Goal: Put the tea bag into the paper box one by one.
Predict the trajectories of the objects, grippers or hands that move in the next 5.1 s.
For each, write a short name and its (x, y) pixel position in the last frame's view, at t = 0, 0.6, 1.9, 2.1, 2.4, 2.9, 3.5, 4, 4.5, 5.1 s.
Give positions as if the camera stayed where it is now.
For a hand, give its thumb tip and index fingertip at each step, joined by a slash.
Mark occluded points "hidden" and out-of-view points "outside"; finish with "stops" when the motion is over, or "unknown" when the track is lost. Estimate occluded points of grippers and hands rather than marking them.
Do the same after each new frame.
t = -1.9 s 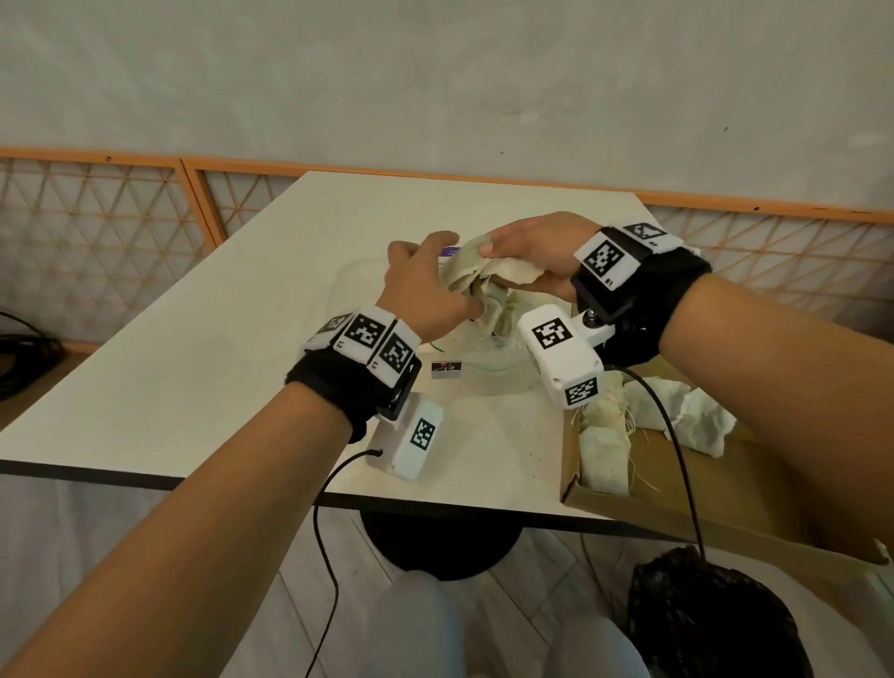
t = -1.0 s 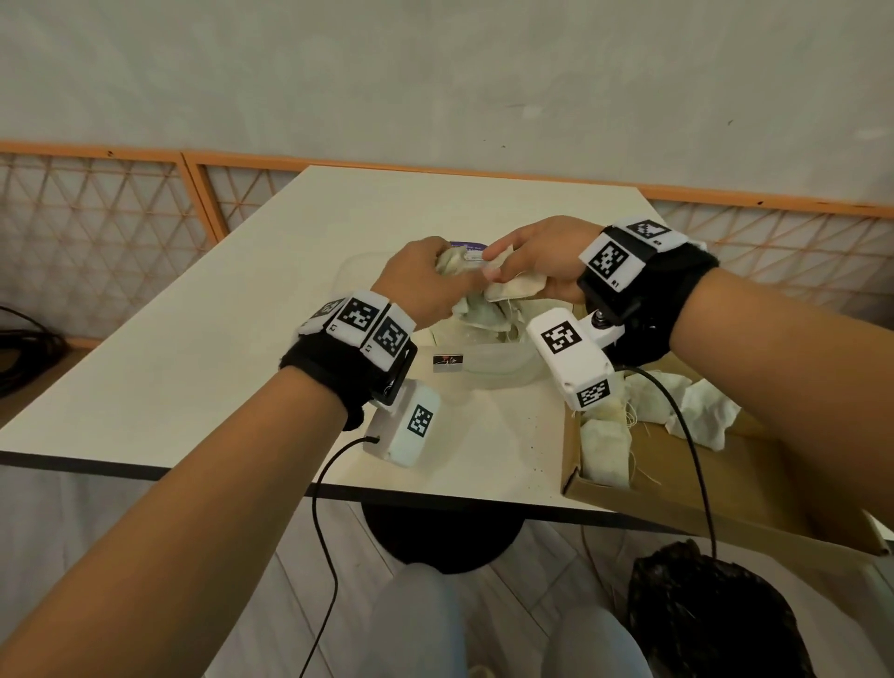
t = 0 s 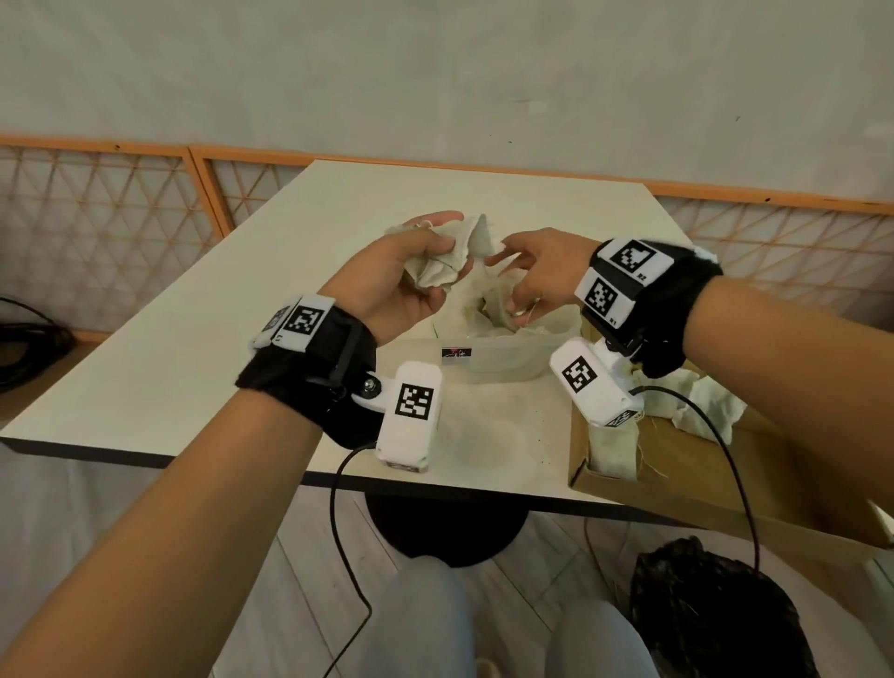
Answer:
bunch of tea bags: (447, 249) (457, 290) (474, 209) (463, 201) (347, 160) (617, 328) (645, 363) (634, 368) (632, 367) (673, 373)
white tea bag: hidden hidden hidden hidden (559, 307) (725, 374) (796, 435) (771, 433) (764, 419) (779, 408)
left hand: (446, 245)/(456, 218) (452, 283)/(460, 269) (489, 193)/(486, 190) (473, 180)/(479, 175) (350, 128)/(351, 123) (647, 316)/(637, 295) (665, 360)/(671, 344) (657, 361)/(664, 343) (657, 362)/(658, 341) (698, 365)/(699, 354)
right hand: (508, 311)/(482, 272) (497, 296)/(499, 287) (491, 296)/(478, 290) (469, 308)/(462, 306) (551, 270)/(546, 268) (716, 334)/(702, 326) (780, 420)/(763, 406) (766, 402)/(728, 371) (751, 390)/(722, 350) (779, 446)/(737, 439)

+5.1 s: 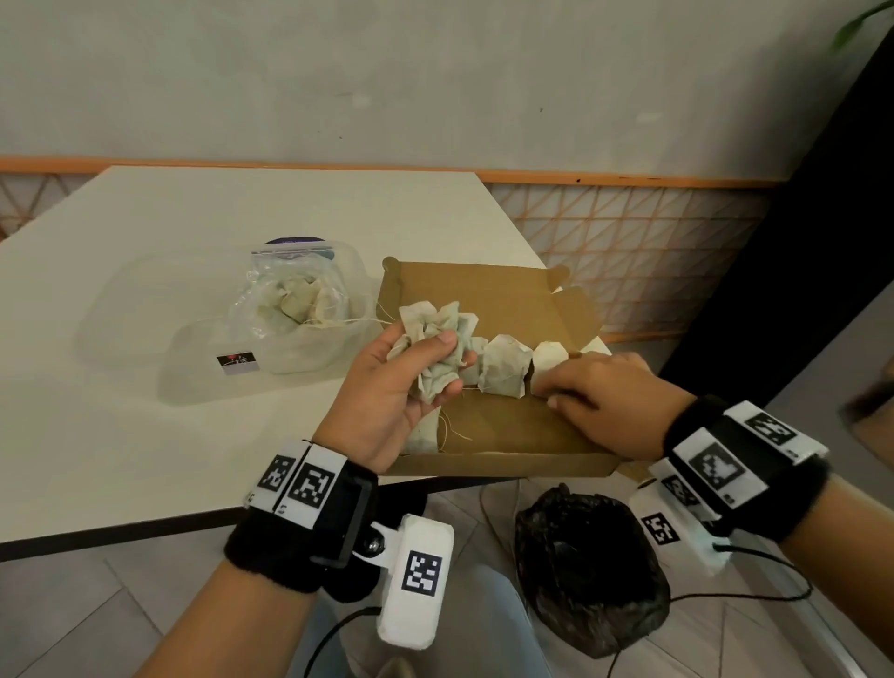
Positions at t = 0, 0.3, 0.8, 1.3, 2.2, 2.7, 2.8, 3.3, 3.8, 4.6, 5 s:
bunch of tea bags: (436, 345) (430, 343) (425, 341) (425, 341) (429, 342) (449, 350) (447, 348) (428, 343) (430, 344) (450, 364) (439, 374)
white tea bag: (549, 359) (554, 360) (568, 390) stops
white tea bag: hidden hidden hidden hidden (497, 336) (491, 332) (488, 329) (518, 331) (512, 345) (533, 332) (538, 336)
left hand: (453, 334)/(457, 323) (445, 330)/(447, 320) (439, 327)/(441, 312) (438, 328)/(440, 316) (441, 326)/(450, 309) (473, 338)/(474, 330) (472, 336)/(474, 329) (436, 319)/(448, 305) (439, 321)/(451, 304) (490, 333)/(478, 347) (470, 325)/(472, 343)
right hand: (549, 393)/(524, 394) (548, 392)/(528, 381) (503, 354)/(511, 333) (508, 327)/(519, 311) (495, 332)/(489, 333) (512, 324)/(497, 323) (516, 324)/(499, 318) (518, 325)/(510, 306) (481, 343)/(475, 334) (486, 351)/(498, 306) (516, 324)/(500, 311)

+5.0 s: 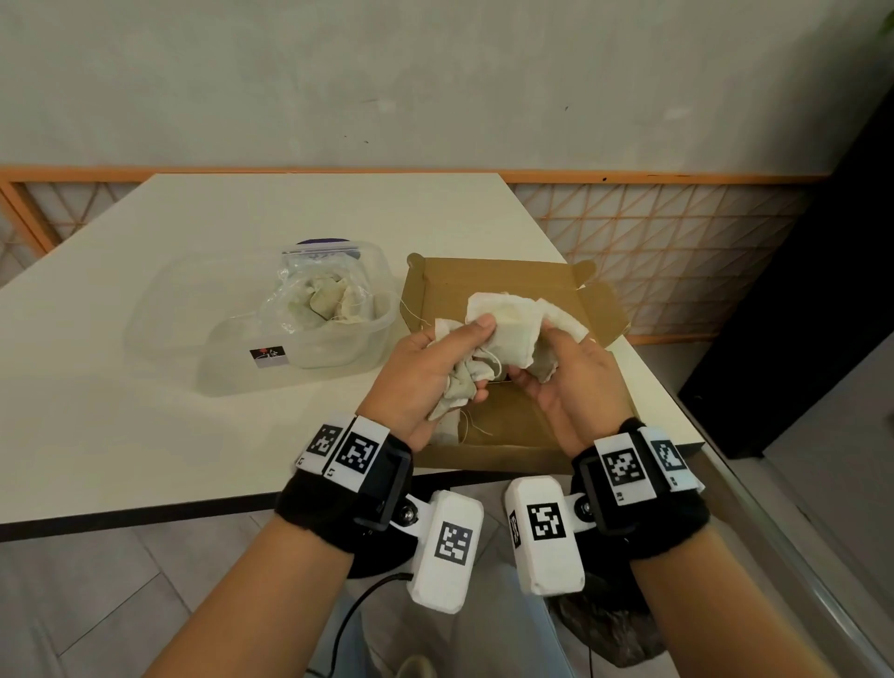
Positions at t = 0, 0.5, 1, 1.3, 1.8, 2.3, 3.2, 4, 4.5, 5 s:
bunch of tea bags: (460, 369) (465, 370) (449, 363) (448, 364) (452, 363) (428, 344) (425, 343) (454, 348) (454, 360) (456, 370)
white tea bag: (559, 333) (533, 323) (554, 374) (552, 402) (545, 381) (527, 377) stops
white tea bag: (503, 326) (513, 351) (482, 316) (484, 316) (486, 315) (499, 333) (486, 369) stops
white tea bag: hidden hidden hidden hidden hidden hidden hidden hidden (506, 317) (486, 317)
left hand: (490, 320)/(492, 338) (504, 338)/(501, 351) (472, 311)/(475, 330) (472, 312)/(476, 329) (476, 315)/(480, 328) (442, 295)/(453, 306) (429, 297)/(442, 308) (454, 314)/(471, 323) (462, 319)/(472, 316) (488, 328)/(491, 326)
right hand: (537, 320)/(521, 308) (511, 321)/(502, 325) (551, 350)/(550, 342) (541, 377)/(538, 369) (545, 354)/(539, 343) (497, 327)/(505, 323) (490, 307)/(494, 302) (450, 372)/(485, 316) (510, 334)/(510, 326) (503, 332)/(504, 321)

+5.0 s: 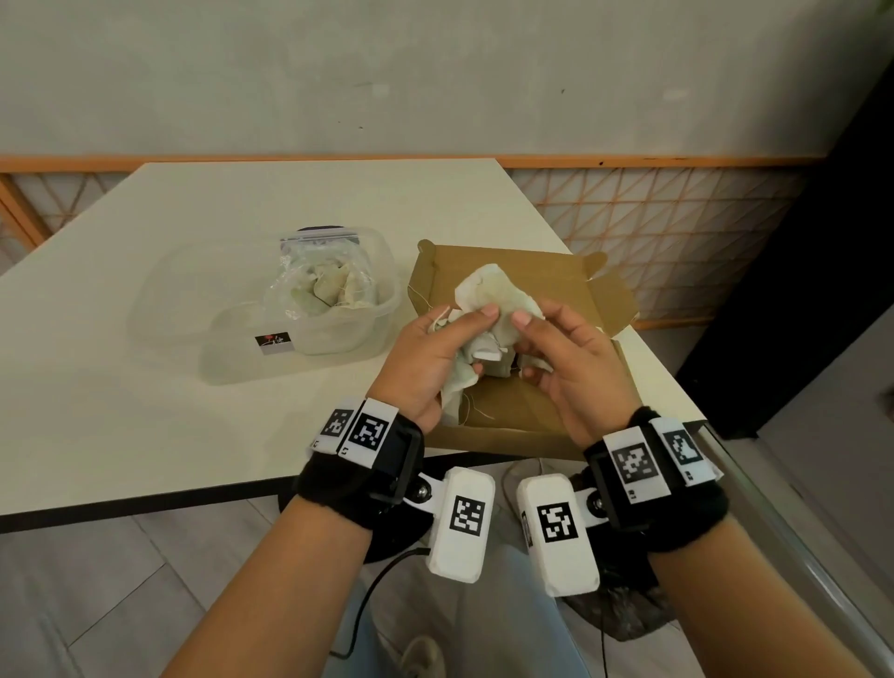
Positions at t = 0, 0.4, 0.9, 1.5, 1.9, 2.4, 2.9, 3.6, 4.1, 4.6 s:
bunch of tea bags: (464, 352) (474, 355) (463, 344) (464, 342) (464, 342) (451, 330) (450, 356) (446, 357) (432, 352) (434, 352)
white tea bag: (496, 298) (508, 322) (545, 385) (541, 355) (537, 351) (533, 372) stops
white tea bag: hidden hidden hidden hidden hidden hidden (502, 298) (515, 319) (487, 386) (476, 358)
left hand: (495, 310)/(498, 308) (518, 338)/(519, 333) (482, 302)/(485, 302) (483, 305)/(489, 304) (482, 305)/(488, 302) (437, 267)/(472, 286) (482, 303)/(478, 296) (485, 308)/(483, 303) (446, 287)/(450, 291) (445, 289)/(448, 290)
right hand: (511, 314)/(511, 303) (502, 329)/(501, 299) (536, 355)/(541, 354) (543, 341)/(548, 343) (552, 374)/(538, 383) (498, 336)/(495, 323) (491, 312)/(489, 293) (514, 294)/(514, 293) (477, 363)/(481, 361) (480, 324)/(481, 310)

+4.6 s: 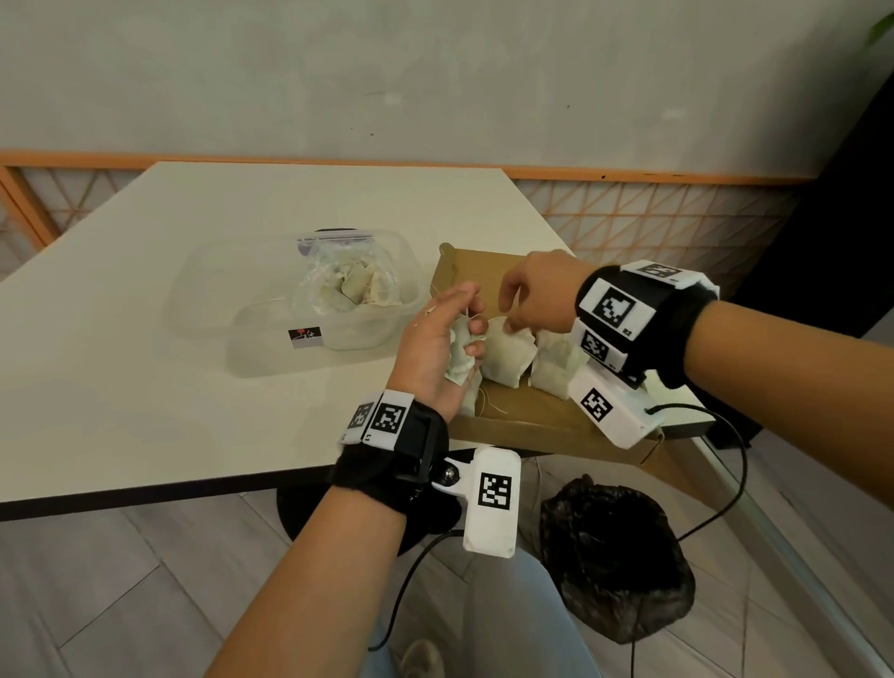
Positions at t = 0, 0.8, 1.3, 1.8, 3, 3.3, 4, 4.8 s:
bunch of tea bags: (460, 350) (457, 330) (465, 333) (472, 356) (467, 353) (448, 338) hidden hidden
white tea bag: hidden hidden hidden (504, 301) (507, 301) (510, 327) (509, 364) (509, 364)
left hand: (472, 290)/(476, 290) (453, 291)/(479, 295) (467, 293)/(488, 291) (496, 299)/(500, 300) (486, 295)/(489, 299) (448, 283)/(457, 271) (446, 285)/(462, 279) (433, 282)/(462, 284)
right hand: (502, 325)/(502, 311) (454, 352)/(459, 330) (470, 333)/(477, 328) (512, 291)/(515, 283) (520, 247)/(515, 251) (519, 317)/(520, 307) (531, 323)/(516, 319) (452, 389)/(446, 345)

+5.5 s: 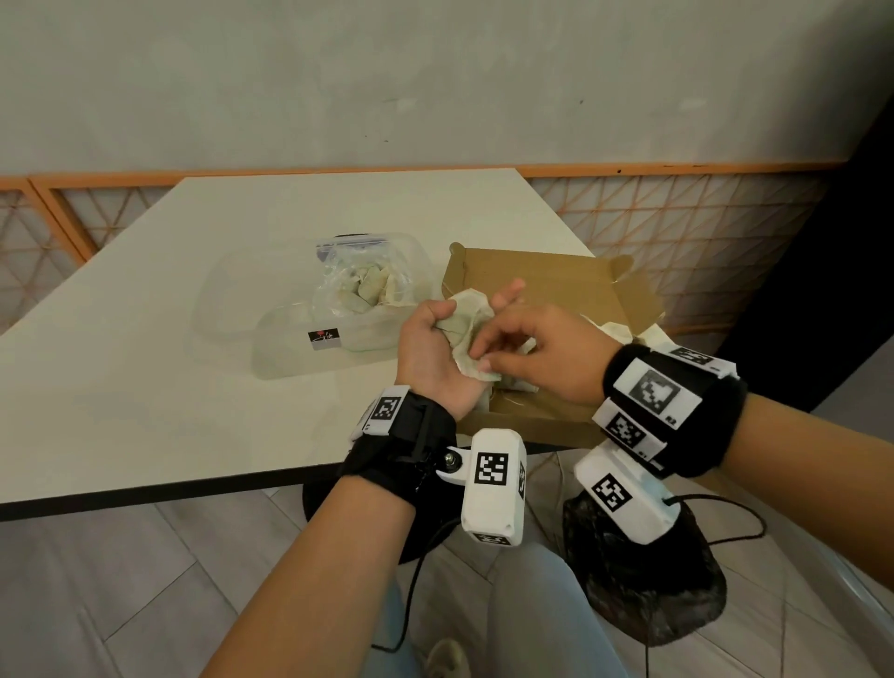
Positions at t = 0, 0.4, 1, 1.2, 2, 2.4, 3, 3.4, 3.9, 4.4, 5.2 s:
white tea bag: (469, 331) (470, 320) (500, 324) (512, 316) (509, 297) (520, 290) (579, 384) (576, 366) (575, 366) (568, 363) (570, 373)
left hand: (463, 304)/(500, 286) (472, 304)/(501, 300) (493, 292)/(517, 293) (490, 299)/(511, 301) (503, 300)/(516, 292) (508, 301)/(509, 291) (441, 302)/(434, 283) (452, 374)/(462, 326) (454, 371)/(459, 326) stops
right hand: (480, 362)/(472, 354) (468, 371)/(477, 354) (508, 301)/(504, 310) (515, 288)/(516, 292) (518, 261)/(526, 270) (527, 276)/(538, 277) (583, 370)/(581, 360) (585, 332)/(575, 316) (612, 388)/(604, 396) (579, 378)/(589, 393) (591, 382)/(610, 385)

